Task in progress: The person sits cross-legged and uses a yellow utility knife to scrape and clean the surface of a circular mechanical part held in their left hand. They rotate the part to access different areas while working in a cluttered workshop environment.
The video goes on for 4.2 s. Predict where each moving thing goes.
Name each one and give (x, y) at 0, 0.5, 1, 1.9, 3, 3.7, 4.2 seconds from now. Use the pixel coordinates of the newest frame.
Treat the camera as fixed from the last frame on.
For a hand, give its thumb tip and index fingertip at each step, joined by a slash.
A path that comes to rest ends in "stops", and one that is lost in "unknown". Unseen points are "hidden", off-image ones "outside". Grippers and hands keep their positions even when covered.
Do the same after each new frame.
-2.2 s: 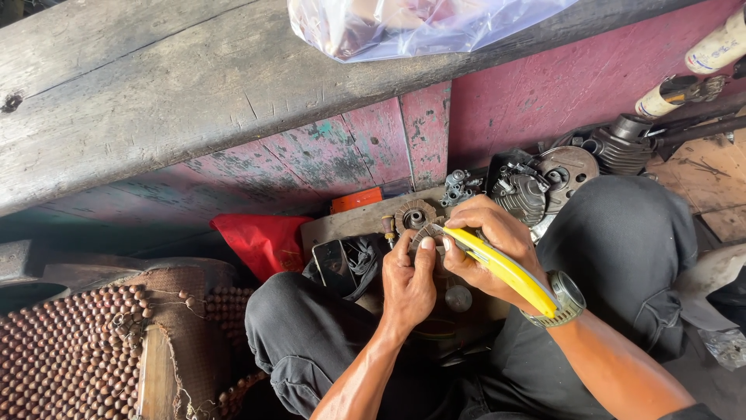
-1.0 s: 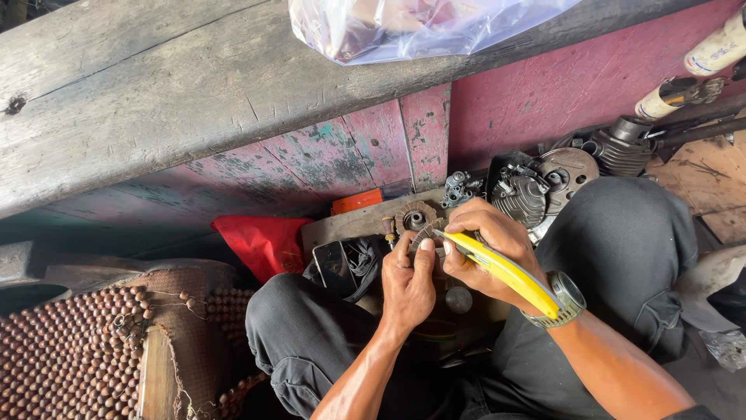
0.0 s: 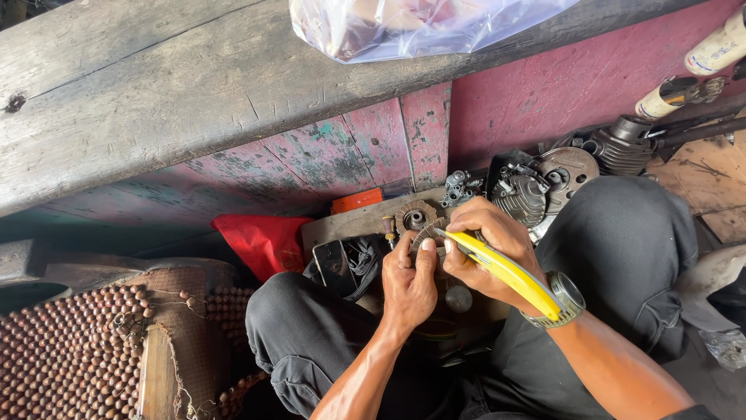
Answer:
yellow utility knife: (502, 270) (504, 271) (506, 271) (505, 271) (495, 273) (500, 271) (507, 247)
ring-shaped clutch plate: (430, 234) (430, 233) (431, 233) (431, 234) (428, 235) (430, 235) (445, 253)
right hand: (443, 238)/(453, 232) (442, 240)/(452, 235) (445, 240)/(453, 235) (444, 238)/(454, 234) (440, 240)/(449, 237) (441, 239)/(450, 234) (459, 212)/(469, 204)

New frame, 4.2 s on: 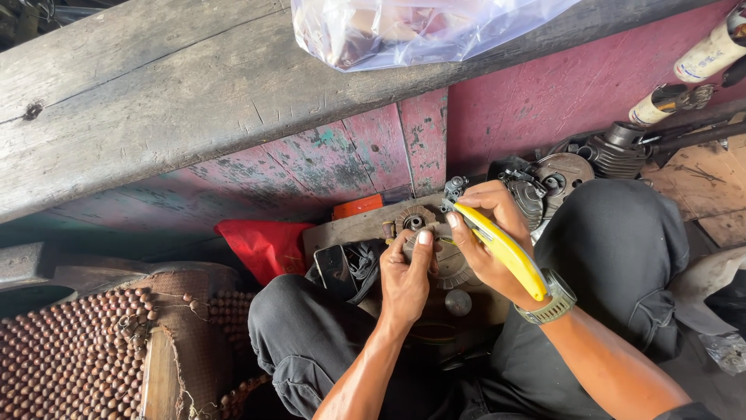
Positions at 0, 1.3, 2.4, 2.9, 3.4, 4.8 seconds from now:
yellow utility knife: (502, 246) (522, 227) (499, 273) (499, 275) (500, 277) (518, 290)
ring-shaped clutch plate: (443, 254) (454, 249) (433, 233) (432, 235) (432, 235) (436, 253)
left hand: (427, 233)/(440, 251) (438, 243)/(452, 240) (419, 239)/(432, 248) (423, 241)/(436, 249) (426, 241)/(437, 248) (450, 252)/(441, 266)
right hand: (456, 212)/(466, 204) (469, 200)/(483, 184) (440, 244)/(452, 238) (442, 245)/(453, 241) (443, 244)/(454, 243) (453, 258)/(471, 249)

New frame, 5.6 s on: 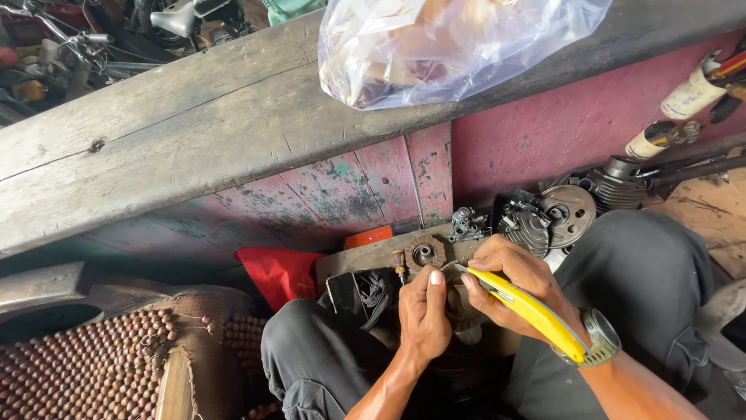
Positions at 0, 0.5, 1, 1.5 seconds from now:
yellow utility knife: (528, 309) (518, 292) (515, 288) (522, 295)
left hand: (437, 273)/(437, 303) (433, 262)/(431, 290) (434, 259)/(436, 287) (439, 265)/(443, 293)
right hand: (466, 281)/(477, 272) (459, 271)/(471, 264) (459, 267)/(469, 258) (463, 273)/(475, 266)

